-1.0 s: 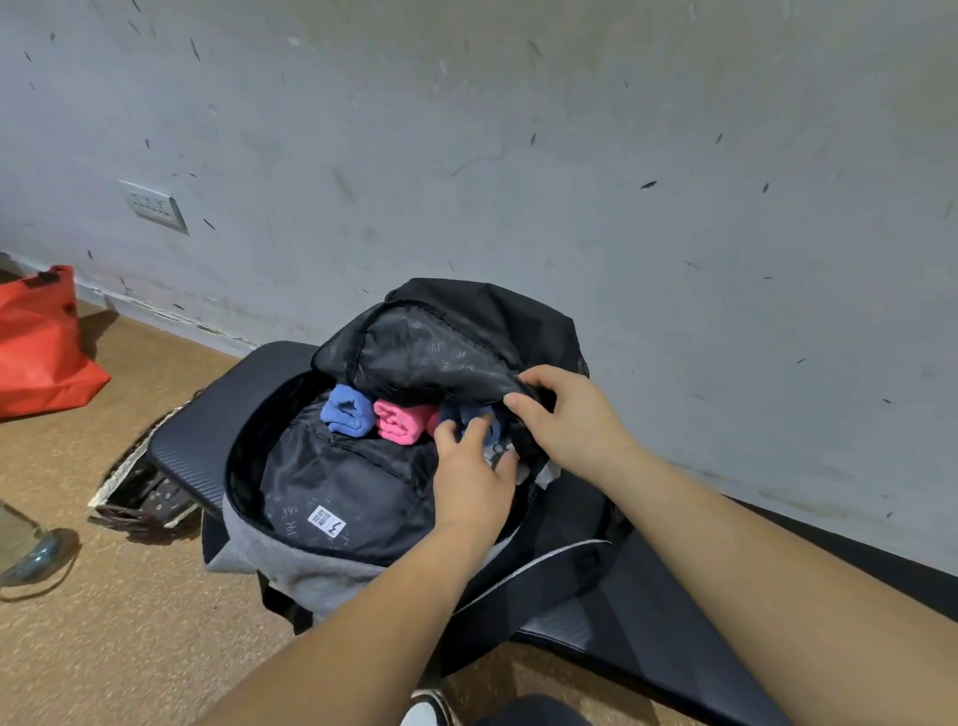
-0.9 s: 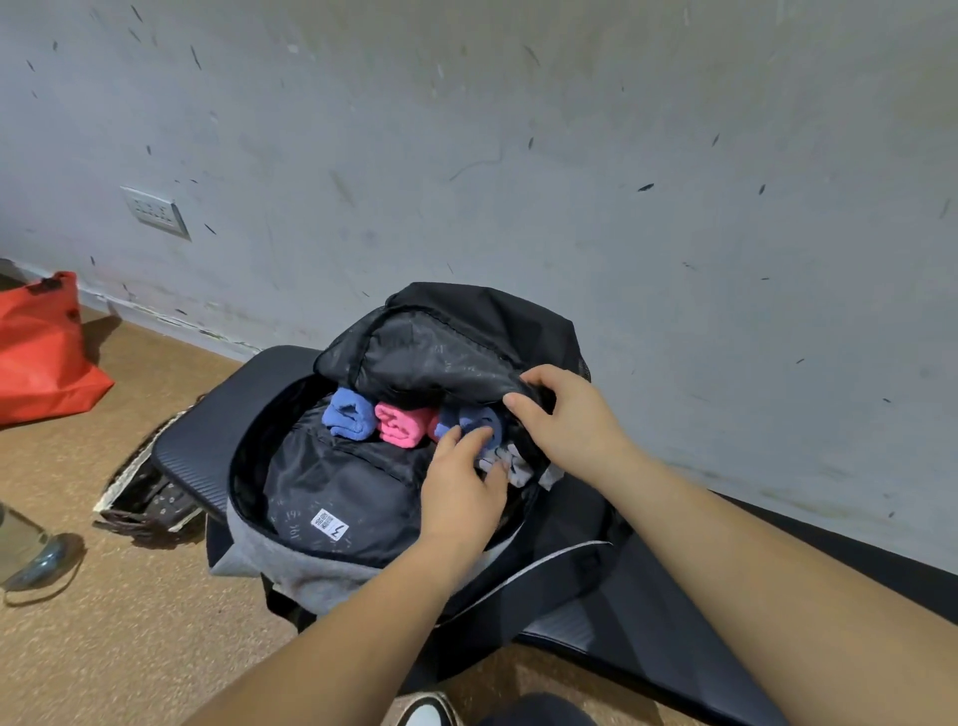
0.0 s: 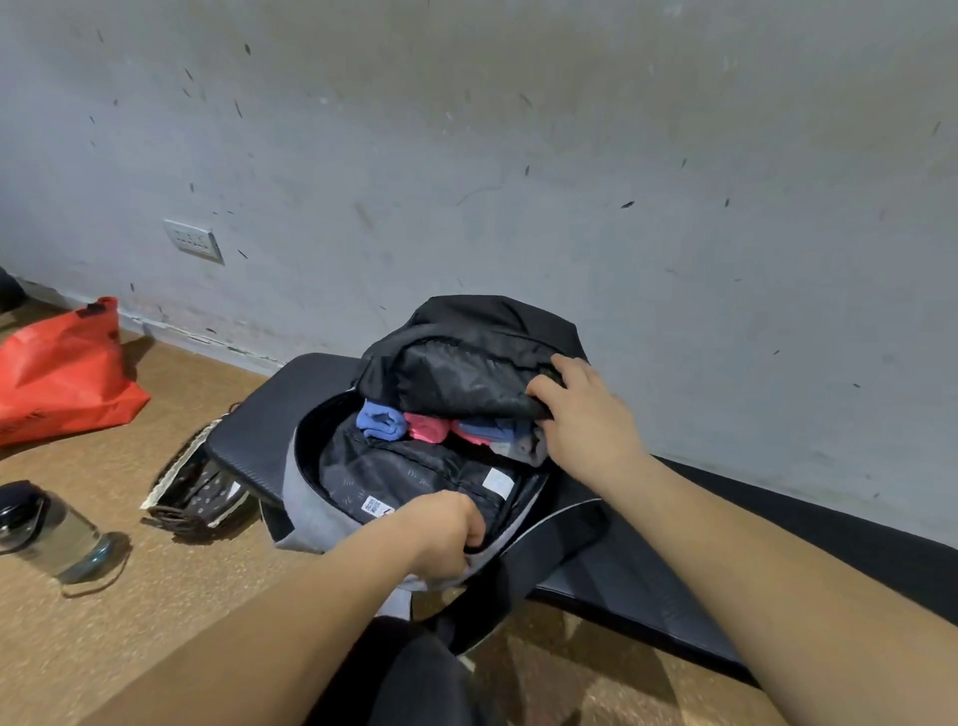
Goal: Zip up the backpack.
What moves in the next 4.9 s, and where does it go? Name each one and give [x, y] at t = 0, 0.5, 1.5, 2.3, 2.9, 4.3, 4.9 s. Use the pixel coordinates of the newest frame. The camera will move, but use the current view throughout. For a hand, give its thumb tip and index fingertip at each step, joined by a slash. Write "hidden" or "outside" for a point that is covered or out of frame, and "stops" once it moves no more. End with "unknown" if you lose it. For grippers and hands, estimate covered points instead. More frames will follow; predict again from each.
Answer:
gray and black backpack: [442, 442] [417, 433] [450, 438] [435, 436] [436, 434] [400, 448] [411, 451]
left hand: [455, 558]/[457, 554] [311, 385]/[300, 420] [354, 393]/[352, 397] [285, 465]/[273, 479] [273, 535]/[280, 541] [256, 479]/[243, 507] [370, 562]/[375, 557]
right hand: [548, 425]/[533, 393] [410, 398]/[447, 442] [363, 406]/[377, 373] [334, 403]/[336, 395] [322, 465]/[314, 458] [396, 552]/[390, 558] [415, 565]/[420, 567]

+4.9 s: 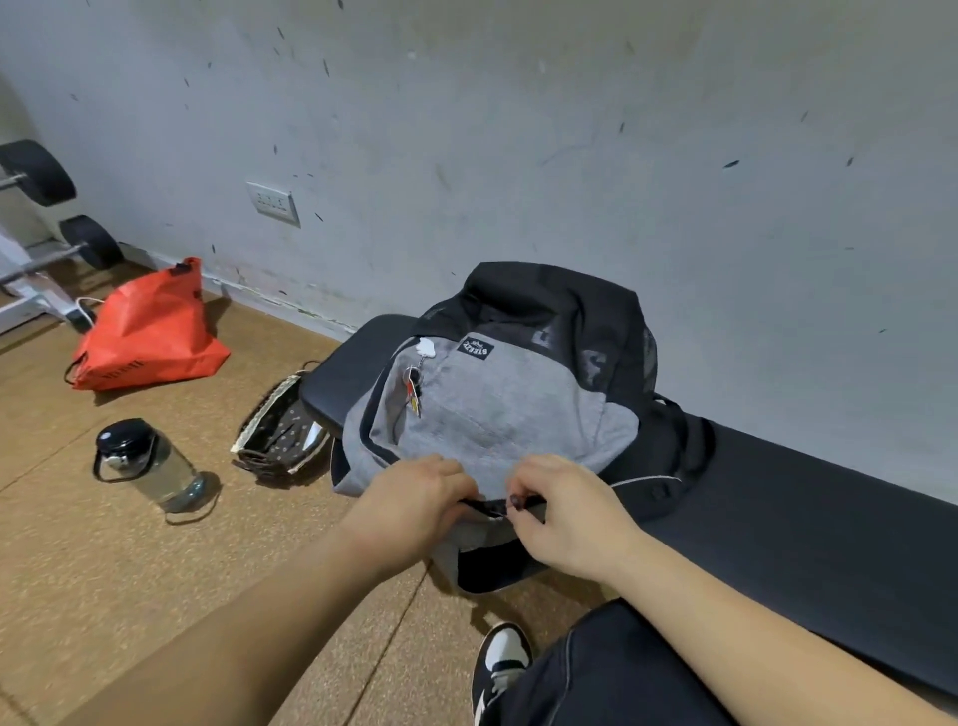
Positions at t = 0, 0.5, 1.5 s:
left hand: [470, 502]/[470, 499] [554, 490]/[549, 467] [551, 475]/[527, 482]
right hand: [516, 508]/[520, 510] [568, 472]/[573, 472] [646, 433]/[644, 439]

